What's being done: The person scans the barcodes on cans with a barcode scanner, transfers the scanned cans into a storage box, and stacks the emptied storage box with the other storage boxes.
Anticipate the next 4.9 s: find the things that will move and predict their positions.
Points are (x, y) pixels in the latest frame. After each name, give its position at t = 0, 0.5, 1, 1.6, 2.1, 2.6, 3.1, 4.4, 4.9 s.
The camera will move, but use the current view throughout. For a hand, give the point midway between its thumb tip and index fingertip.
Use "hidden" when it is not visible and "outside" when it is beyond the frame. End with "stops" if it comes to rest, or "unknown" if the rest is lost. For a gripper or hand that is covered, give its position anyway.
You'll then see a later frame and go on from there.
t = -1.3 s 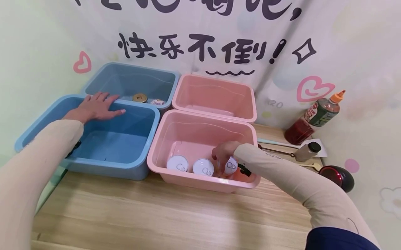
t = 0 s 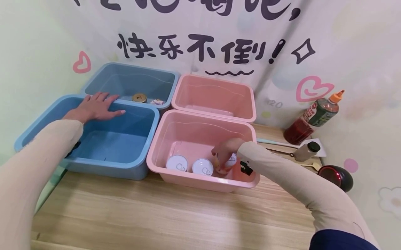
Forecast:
can with orange-yellow label: (226, 164) (228, 150) (248, 137) (284, 146) (301, 159) (311, 169) (312, 171) (307, 149) (281, 120)
right hand: (219, 163) (222, 150) (246, 139) (280, 147) (298, 160) (305, 169) (307, 171) (304, 146) (278, 118)

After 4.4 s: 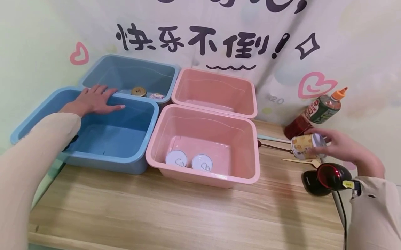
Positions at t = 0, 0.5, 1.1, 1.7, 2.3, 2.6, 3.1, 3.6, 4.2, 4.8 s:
can with orange-yellow label: (308, 146) (283, 117) (246, 99) (227, 101) (225, 104) (226, 105) (228, 108) hidden hidden hidden
right hand: (305, 143) (279, 114) (243, 96) (224, 100) (221, 106) (221, 108) (225, 111) (225, 113) (222, 100) (206, 111)

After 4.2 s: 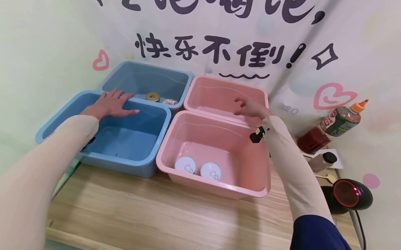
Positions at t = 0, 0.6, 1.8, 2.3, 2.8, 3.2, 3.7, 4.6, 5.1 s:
can with yellow and white label: (211, 172) (211, 172) (211, 172) (212, 172) (213, 172) (214, 173) (217, 168) (221, 158) (243, 141)
right hand: (233, 108) (217, 118) (199, 172) (200, 171) (204, 174) (204, 176) (210, 167) (215, 159) (238, 142)

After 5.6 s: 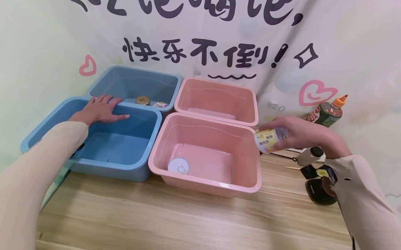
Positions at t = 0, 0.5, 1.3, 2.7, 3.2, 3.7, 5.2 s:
can with yellow and white label: (271, 139) (297, 157) (312, 175) (265, 111) (220, 104) (206, 108) hidden
right hand: (264, 141) (290, 157) (307, 176) (261, 112) (219, 104) (204, 110) (209, 118)

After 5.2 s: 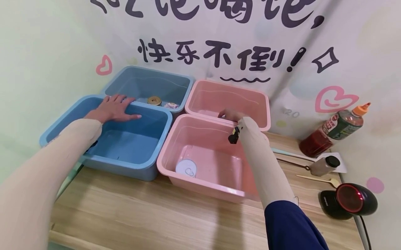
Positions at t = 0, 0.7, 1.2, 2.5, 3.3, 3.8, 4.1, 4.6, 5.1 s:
can with green and white label: (186, 169) (186, 169) (186, 169) (185, 169) (187, 165) (190, 165) (195, 165) (206, 160) (221, 146)
right hand: (219, 121) (221, 111) (208, 115) (182, 173) (183, 166) (180, 168) (187, 166) (199, 160) (217, 149)

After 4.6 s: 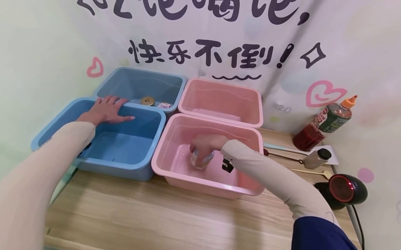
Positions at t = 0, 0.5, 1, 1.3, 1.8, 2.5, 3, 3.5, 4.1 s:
can with green and white label: (201, 158) (215, 144) (249, 138) (278, 142) (314, 164) (320, 173) (294, 131) (243, 103) (208, 104)
right hand: (194, 159) (211, 147) (244, 142) (272, 145) (309, 166) (314, 174) (290, 131) (241, 102) (205, 106)

